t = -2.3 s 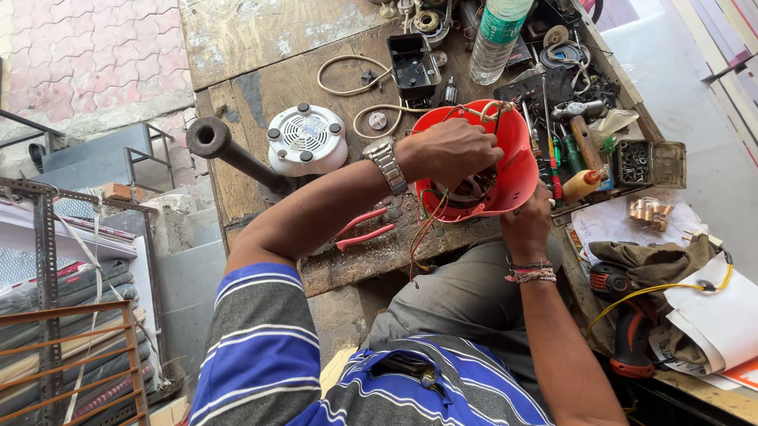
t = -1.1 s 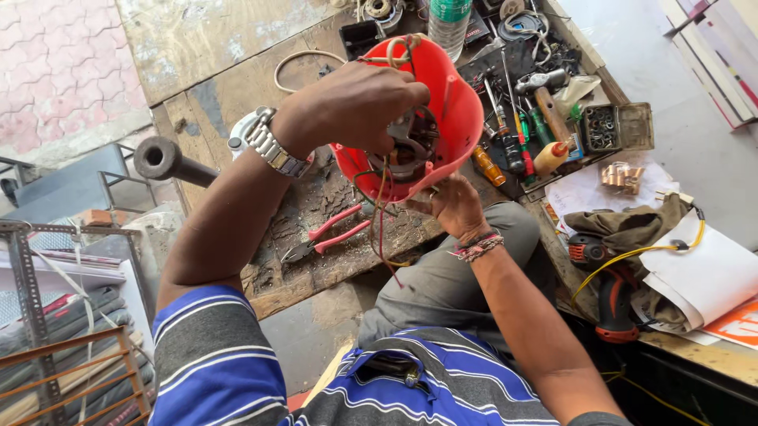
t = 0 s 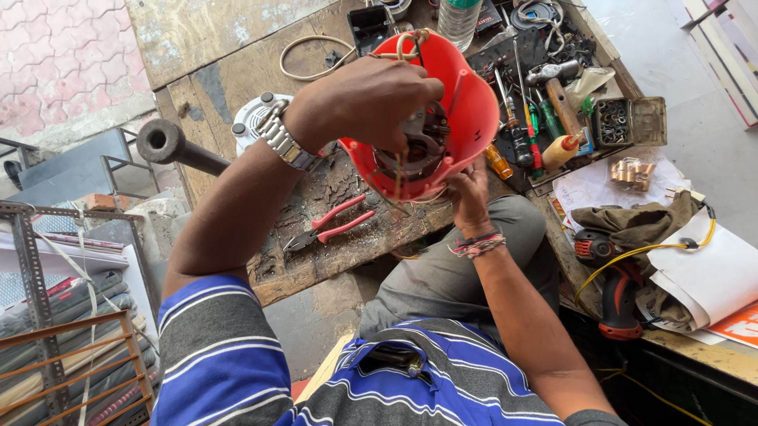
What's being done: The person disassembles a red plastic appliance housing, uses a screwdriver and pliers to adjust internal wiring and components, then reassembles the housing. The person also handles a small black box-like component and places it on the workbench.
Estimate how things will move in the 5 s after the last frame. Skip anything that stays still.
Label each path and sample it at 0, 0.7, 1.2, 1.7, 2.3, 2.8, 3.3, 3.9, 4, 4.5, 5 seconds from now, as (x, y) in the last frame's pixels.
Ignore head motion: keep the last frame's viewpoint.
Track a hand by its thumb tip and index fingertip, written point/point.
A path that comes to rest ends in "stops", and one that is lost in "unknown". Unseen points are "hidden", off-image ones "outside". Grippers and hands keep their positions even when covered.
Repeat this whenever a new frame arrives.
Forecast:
red appliance housing with motor: (424, 116) (391, 107) (377, 125) (368, 130) (351, 118) (336, 108) (340, 98) (337, 122) stops
small red bowl-shaped cover: (429, 193) (424, 181) (431, 189) (453, 160) (443, 166) stops
left hand: (398, 143)/(416, 103) (368, 140)/(411, 96) (363, 140)/(394, 117) (358, 135)/(388, 128) (341, 138)/(345, 107) (336, 103)/(326, 82) (338, 89)/(327, 74) (338, 121)/(325, 90) (335, 123)/(322, 92) (277, 146)/(260, 140) (432, 212)/(421, 177)
right hand: (447, 160)/(463, 127) (446, 152)/(450, 136) (449, 158)/(446, 150) (474, 126)/(464, 140) (477, 151)/(475, 144) (473, 148)/(473, 142) (472, 147)/(474, 142) (472, 148)/(475, 144) (472, 149)/(474, 145) (474, 152)/(476, 151) (483, 141)/(477, 143)

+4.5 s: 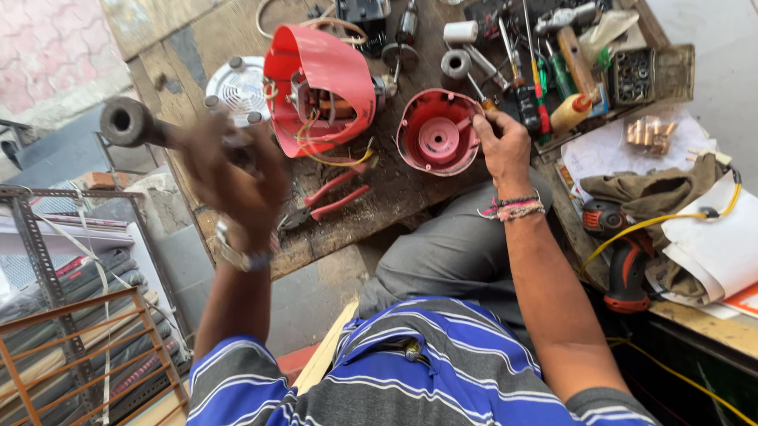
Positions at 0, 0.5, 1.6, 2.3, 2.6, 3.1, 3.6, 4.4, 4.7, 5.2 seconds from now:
left hand: (248, 120)/(226, 115) (430, 182)/(417, 145) (390, 135)/(426, 148) (421, 181)/(410, 163) (414, 179)/(393, 150) (419, 198)/(407, 168) (417, 196)/(408, 166) (416, 197)/(411, 164) (419, 198)/(411, 165) (420, 202)/(415, 169)
right hand: (475, 115)/(477, 113) (484, 102)/(478, 104) (509, 80)/(486, 87) (505, 96)/(495, 96) (498, 100)/(494, 95) (497, 100)/(494, 91) (494, 100)/(490, 91) (492, 101)/(489, 92) (496, 100)/(492, 92) (501, 98)/(501, 88)

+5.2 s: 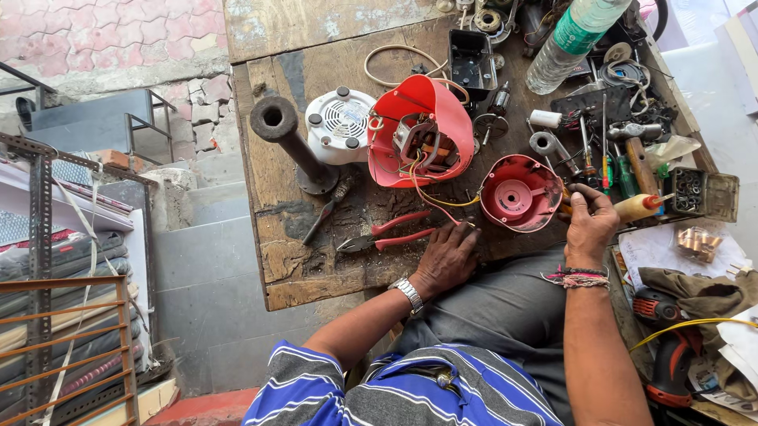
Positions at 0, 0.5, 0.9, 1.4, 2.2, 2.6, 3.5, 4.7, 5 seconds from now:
flat black disc: (623, 75) (623, 75) (623, 75) (627, 65) (572, 187) (547, 194) (518, 200) (508, 205) (503, 206)
short white cord: (640, 90) (640, 90) (631, 84) (614, 108) (590, 142) stops
left hand: (474, 261)/(478, 229) (475, 261)/(477, 235) (477, 263)/(477, 235) (474, 264)/(471, 239) (474, 254)/(477, 236) (516, 206)/(510, 185) (506, 198)/(513, 188) (501, 208)/(509, 198) (499, 209)/(500, 201)
right hand: (576, 187)/(576, 178) (603, 124)/(609, 117) (645, 72)/(650, 81) (622, 60)/(636, 58) (579, 187)/(592, 183) (561, 194)/(561, 190) (529, 201)/(536, 196) (518, 209)/(521, 200) (512, 213)/(520, 205)

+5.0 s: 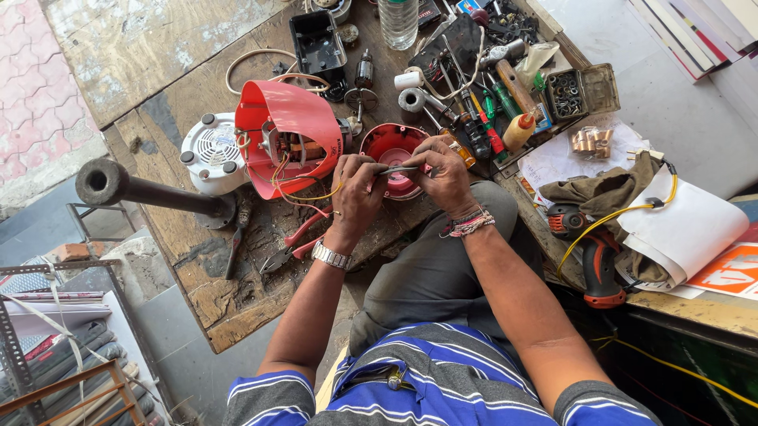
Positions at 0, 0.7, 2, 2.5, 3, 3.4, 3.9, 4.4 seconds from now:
flat black disc: (397, 169) (398, 169) (419, 128) (492, 82) stops
left hand: (387, 175)/(384, 167) (383, 177)/(379, 170) (384, 190)/(362, 173) (391, 226)/(382, 209) (393, 228)/(383, 214) (393, 236)/(385, 224) (398, 242)/(389, 227) (388, 223)/(380, 210)
right hand: (402, 174)/(404, 164) (403, 170)/(407, 160) (439, 133)/(441, 133) (440, 127)/(441, 127) (424, 48)/(429, 25) (419, 23)/(424, 10) (428, 30)/(441, 9) (412, 154)/(425, 125)

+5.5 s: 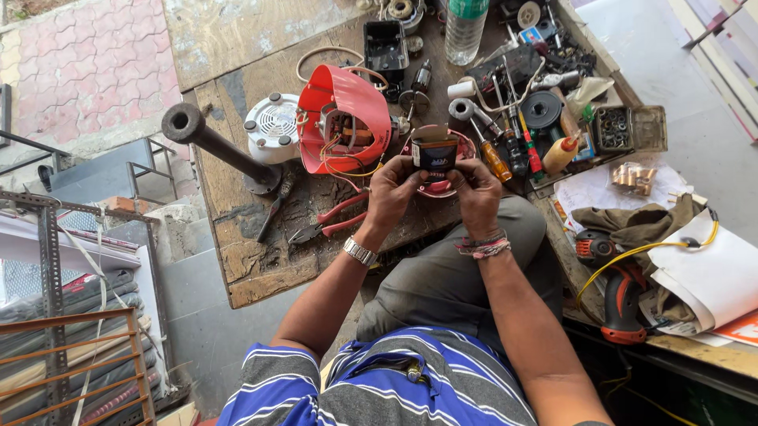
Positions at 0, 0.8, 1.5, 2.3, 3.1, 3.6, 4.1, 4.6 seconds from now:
small black printed box: (435, 154) (432, 185) (409, 190) (404, 188) (408, 183) (395, 197) (397, 195) (402, 214)
left hand: (425, 171)/(426, 161) (404, 204)/(410, 185) (386, 198)/(381, 187) (386, 205)/(378, 190) (379, 200)/(369, 197) (365, 194)/(356, 184) (391, 211)/(385, 179) (386, 215)/(387, 197)
right hand: (446, 168)/(449, 160) (425, 198)/(429, 166) (420, 204)/(427, 197) (417, 204)/(424, 195) (419, 201)/(422, 190) (403, 221)/(406, 206) (410, 216)/(418, 219) (422, 218)/(433, 191)

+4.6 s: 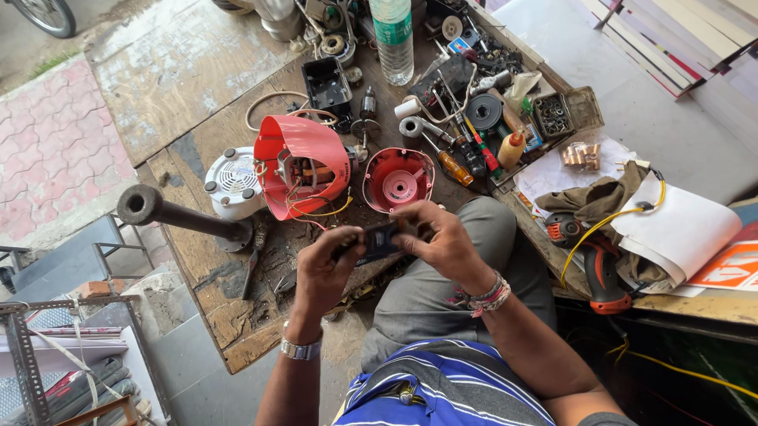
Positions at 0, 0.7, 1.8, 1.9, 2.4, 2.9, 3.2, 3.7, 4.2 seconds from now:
small black printed box: (378, 241) (397, 204) (396, 230) (389, 223) (382, 204) (388, 207) (391, 208) (393, 213) (396, 219)
left hand: (362, 246)/(359, 229) (375, 212)/(380, 199) (382, 241)/(380, 231) (379, 238)/(377, 230) (375, 224)/(364, 206) (381, 225)/(381, 199) (379, 228)/(381, 207) (373, 225)/(376, 215) (375, 232)/(373, 228)
right hand: (397, 241)/(401, 212) (410, 207)/(407, 205) (409, 229)/(403, 222) (401, 236)/(398, 228) (404, 222)/(400, 215) (411, 222)/(409, 208) (409, 227)/(408, 209) (404, 230)/(401, 213) (400, 235)/(393, 229)

